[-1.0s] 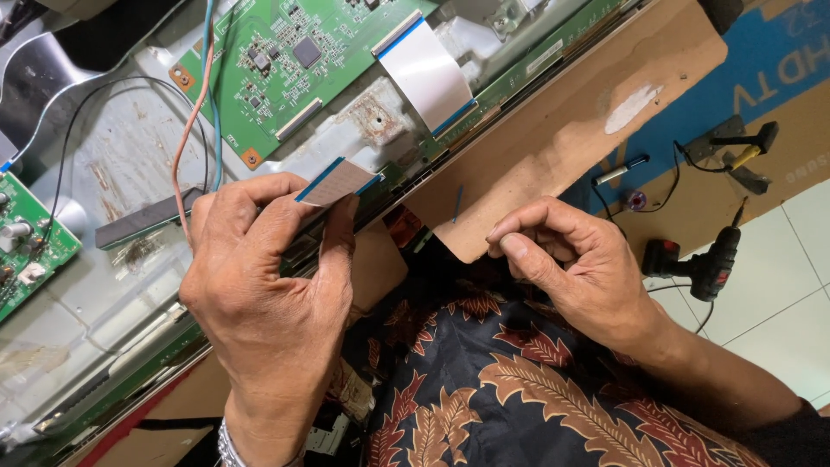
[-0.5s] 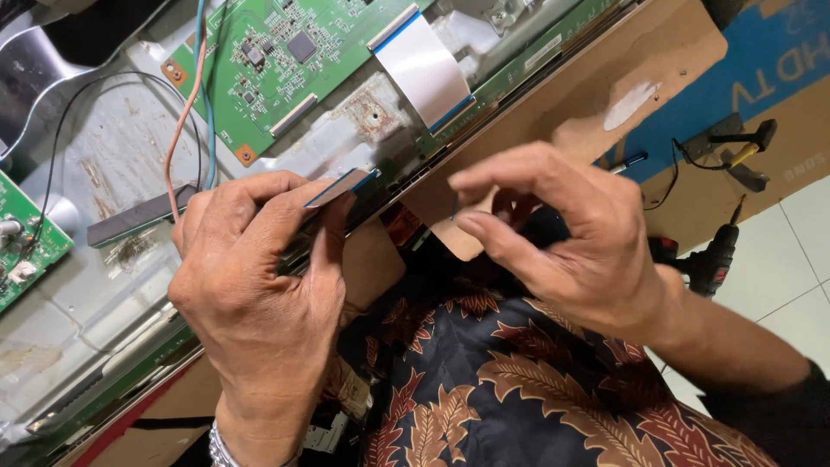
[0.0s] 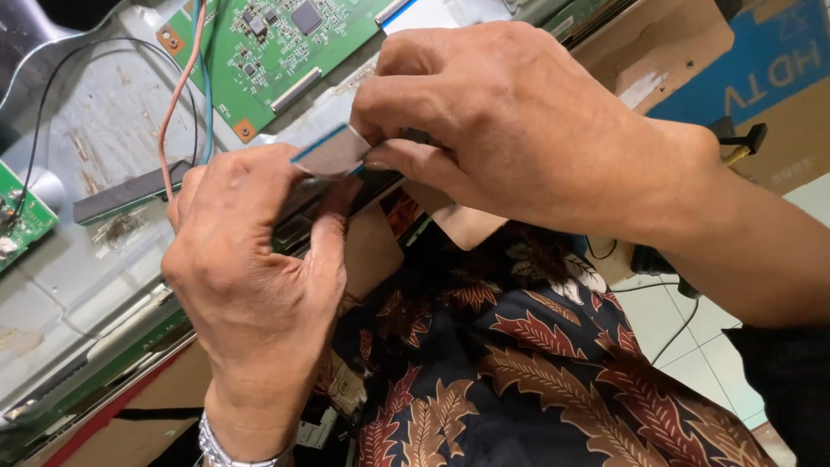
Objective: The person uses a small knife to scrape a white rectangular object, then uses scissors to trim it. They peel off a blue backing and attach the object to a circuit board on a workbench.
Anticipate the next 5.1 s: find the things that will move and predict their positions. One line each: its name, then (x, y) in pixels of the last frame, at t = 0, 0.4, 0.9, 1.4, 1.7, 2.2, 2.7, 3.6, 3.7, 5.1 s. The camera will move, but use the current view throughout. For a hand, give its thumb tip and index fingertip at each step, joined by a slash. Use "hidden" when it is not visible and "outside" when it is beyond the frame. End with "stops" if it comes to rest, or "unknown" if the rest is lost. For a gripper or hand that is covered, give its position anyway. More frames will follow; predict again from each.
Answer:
white ribbon cable with blue ends: (332, 152) (327, 141) (329, 139) (333, 138) (336, 145) (332, 144) (334, 146) (329, 144) (327, 140) (416, 293)
left hand: (330, 182)/(307, 178) (336, 173)/(295, 108) (332, 178)/(302, 117) (327, 181)/(304, 113) (340, 169)/(314, 120) (342, 170)/(310, 124) (355, 171)/(301, 96) (350, 160)/(300, 116) (361, 145)/(293, 109) (392, 339)/(416, 299)
right hand: (363, 149)/(381, 137) (362, 144)/(381, 116) (370, 143)/(385, 116) (393, 151)/(397, 111) (438, 222)/(432, 191) (418, 195)/(411, 162) (420, 173)/(414, 154) (401, 165)/(409, 156) (402, 165)/(409, 155) (485, 158)/(475, 188)

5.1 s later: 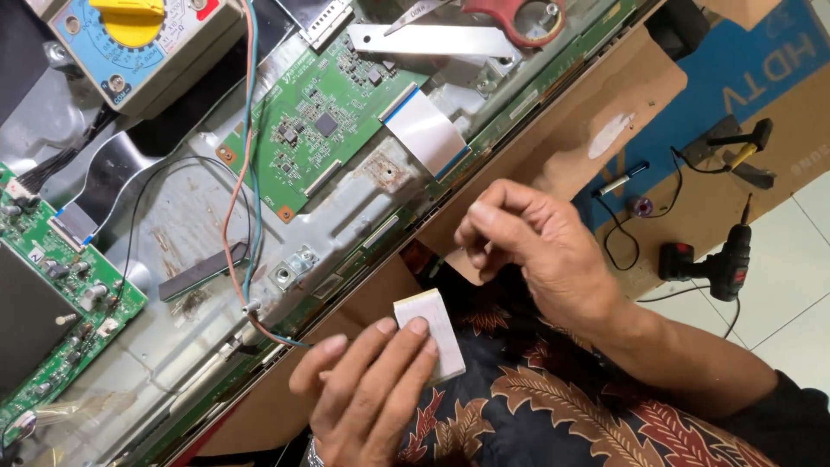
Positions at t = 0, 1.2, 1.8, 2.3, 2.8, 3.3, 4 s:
white ribbon cable with blue ends: (432, 333) (369, 220) (370, 219) (368, 220) (354, 221) (299, 171) (266, 230)
small silver knife: (434, 40) (434, 40) (434, 40) (434, 40) (434, 40) (425, 38) (428, 20)
left hand: (416, 374)/(433, 339) (372, 224)/(353, 203) (371, 223)/(357, 202) (368, 224)/(354, 204) (392, 246)/(310, 190) (343, 185)/(306, 158) (315, 240)/(287, 216)
right hand: (477, 214)/(473, 238) (423, 227)/(422, 209) (423, 225)/(420, 206) (422, 227)/(419, 207) (414, 229)/(419, 235) (480, 20)/outside (478, 27)/(479, 7)

